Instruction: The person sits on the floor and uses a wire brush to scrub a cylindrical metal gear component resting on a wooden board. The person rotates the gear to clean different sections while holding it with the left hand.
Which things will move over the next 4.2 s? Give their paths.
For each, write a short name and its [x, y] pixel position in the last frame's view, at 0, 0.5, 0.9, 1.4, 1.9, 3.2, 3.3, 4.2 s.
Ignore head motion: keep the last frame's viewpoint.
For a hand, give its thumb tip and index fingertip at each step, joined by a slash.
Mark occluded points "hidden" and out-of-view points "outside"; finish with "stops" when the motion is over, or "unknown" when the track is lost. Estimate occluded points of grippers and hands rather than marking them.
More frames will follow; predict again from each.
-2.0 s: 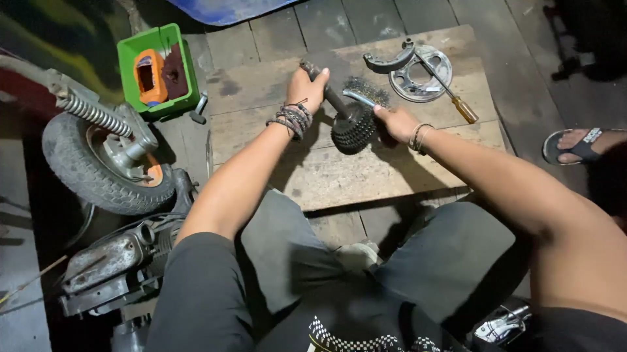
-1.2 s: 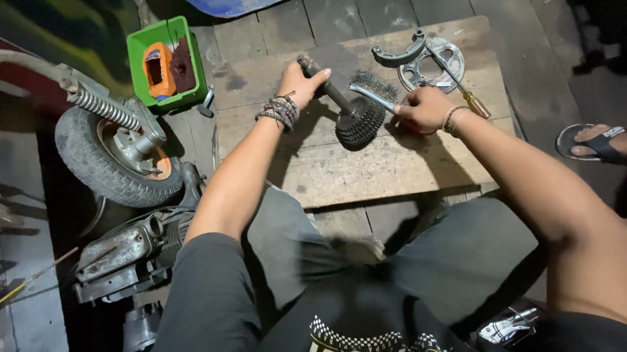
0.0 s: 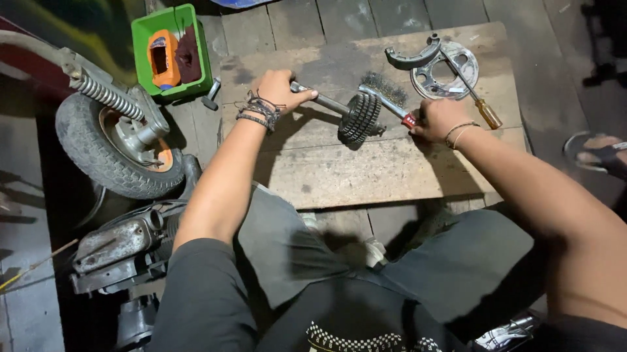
wire brush with red handle: [391, 105] [402, 94] [410, 79] [389, 92] [421, 76] [423, 80] [431, 75] [407, 93]
left hand: [312, 96]/[293, 90] [308, 104]/[295, 101] [314, 109]/[295, 104] [310, 110]/[296, 104] [309, 110]/[296, 104] [310, 109]/[295, 100] [311, 109]/[296, 101] [311, 117]/[296, 105]
right hand: [412, 130]/[425, 115] [423, 111]/[434, 106] [444, 82]/[448, 88] [416, 90]/[435, 96] [448, 80]/[459, 97] [456, 78]/[475, 83] [465, 72]/[485, 86] [440, 91]/[462, 99]

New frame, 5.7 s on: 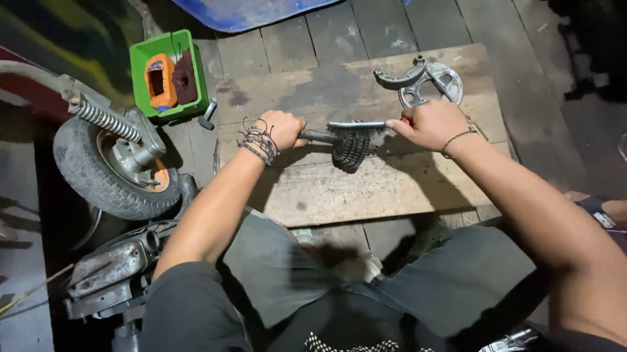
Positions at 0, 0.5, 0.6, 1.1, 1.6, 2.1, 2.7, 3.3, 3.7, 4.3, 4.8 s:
wire brush with red handle: [365, 126] [363, 128] [382, 121] [386, 121] [382, 124] [375, 129] [355, 138] [392, 116] [379, 123] [381, 122] [388, 119]
left hand: [302, 144]/[293, 133] [302, 142]/[296, 133] [303, 141]/[296, 133] [301, 142]/[295, 134] [305, 141]/[299, 132] [306, 143]/[300, 133] [304, 142]/[298, 133] [307, 144]/[300, 133] [306, 141]/[300, 131] [307, 140]/[299, 131] [309, 151]/[298, 145]
right hand: [393, 125]/[413, 131] [389, 125]/[409, 129] [407, 118]/[427, 125] [411, 119]/[430, 125] [406, 125]/[426, 133] [397, 129]/[419, 134] [380, 133]/[402, 135] [418, 118]/[441, 127] [400, 119]/[422, 124] [404, 119]/[426, 128] [414, 119]/[438, 127]

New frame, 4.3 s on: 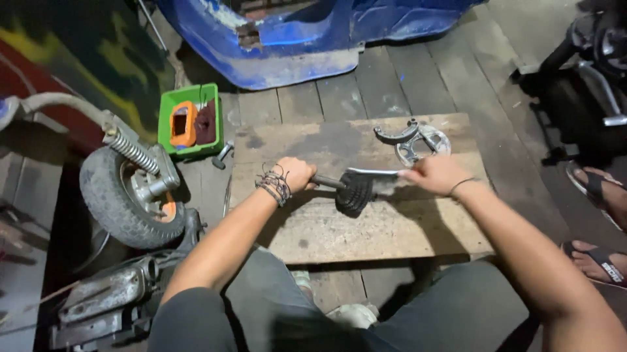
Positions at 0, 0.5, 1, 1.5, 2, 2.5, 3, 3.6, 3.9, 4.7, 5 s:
metal gear shaft: [345, 189] [341, 188] [340, 171] [344, 172] [344, 175] [344, 174] [341, 169] [347, 188] [344, 175] [333, 151] [334, 156]
wire brush with red handle: [381, 174] [387, 172] [397, 164] [389, 165] [371, 173] [354, 183] [402, 159] [414, 158] stops
left hand: [312, 186]/[305, 177] [313, 196]/[303, 190] [307, 176]/[300, 174] [307, 177]/[301, 176] [307, 175]/[303, 176] [306, 173]/[303, 176] [308, 178]/[301, 173] [320, 199]/[311, 192] [320, 190]/[306, 188] [311, 170]/[300, 168] [309, 174]/[298, 170]
right hand: [402, 173]/[422, 182] [411, 174]/[432, 182] [421, 169]/[439, 178] [411, 168]/[428, 177] [392, 174]/[413, 181] [379, 184]/[397, 186] [423, 163]/[448, 174] [436, 161]/[459, 181] [435, 165]/[461, 182] [428, 168]/[453, 180] [431, 165]/[455, 181]

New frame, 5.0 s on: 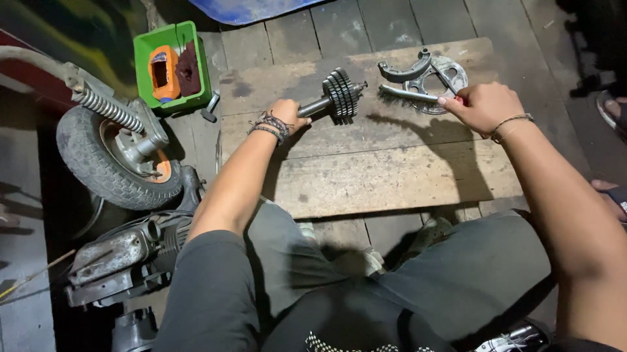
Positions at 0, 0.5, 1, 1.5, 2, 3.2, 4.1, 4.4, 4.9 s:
metal gear shaft: [332, 99] [327, 105] [326, 109] [340, 104] [346, 108] [355, 109] [377, 95] [381, 94] [372, 101]
wire brush with red handle: [417, 97] [419, 81] [414, 86] [380, 88] [397, 81] [368, 70] [399, 64] [407, 55] [435, 38]
left hand: [306, 121]/[295, 117] [304, 125]/[291, 120] [304, 128]/[291, 126] [314, 125]/[302, 122] [319, 138]/[311, 130] [359, 118]/[349, 137] [376, 98]/[360, 101] [373, 97]/[362, 73] [364, 105]/[348, 78]
right hand: [440, 101]/[468, 117] [438, 99]/[452, 111] [432, 100]/[450, 114] [393, 112]/[403, 121] [413, 101]/[424, 109] [373, 103]/[382, 105] [387, 117]/[404, 106] [405, 111]/[418, 96] [424, 97]/[437, 84]

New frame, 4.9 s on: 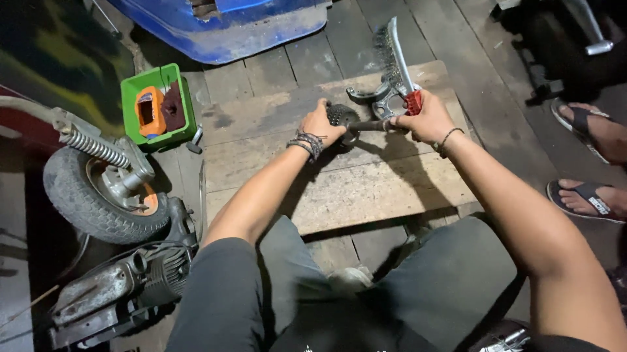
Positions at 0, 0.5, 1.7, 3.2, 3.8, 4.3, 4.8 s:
metal gear shaft: [351, 125] [320, 139] [332, 138] [339, 142] stops
wire brush with red handle: [402, 66] [372, 70] [362, 96] [359, 117] stops
left hand: [343, 129]/[326, 105] [315, 137]/[294, 121] [326, 160]/[320, 121] [331, 160]/[327, 126] stops
right hand: [398, 119]/[408, 106] [367, 114]/[382, 103] [378, 120]/[391, 115] [375, 131]/[388, 129] stops

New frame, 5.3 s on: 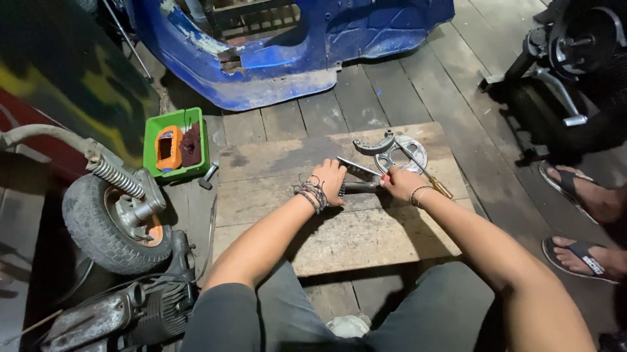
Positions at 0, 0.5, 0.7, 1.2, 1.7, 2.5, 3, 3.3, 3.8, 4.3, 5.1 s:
metal gear shaft: [351, 188] [350, 188] [349, 189] [337, 180] [335, 182] [323, 183] stops
wire brush with red handle: [365, 170] [365, 171] [366, 168] [372, 158] [371, 157] [364, 132] [354, 154] [366, 157] [363, 158] [334, 169] [347, 165]
left hand: [341, 204]/[338, 173] [342, 204]/[338, 174] [342, 203]/[337, 175] [333, 194]/[319, 167] [329, 196]/[317, 169] [319, 194]/[304, 169] [319, 197]/[302, 173] [315, 200]/[305, 171] [315, 199]/[304, 170] [317, 198]/[304, 172] [319, 196]/[306, 170]
right hand: [381, 182]/[393, 180] [382, 182]/[393, 181] [383, 181]/[394, 181] [388, 177]/[399, 176] [386, 175]/[397, 176] [373, 155]/[382, 157] [357, 180]/[366, 159] [368, 186]/[371, 167] [368, 185]/[369, 168] [348, 195]/[344, 177] [359, 193]/[354, 175]

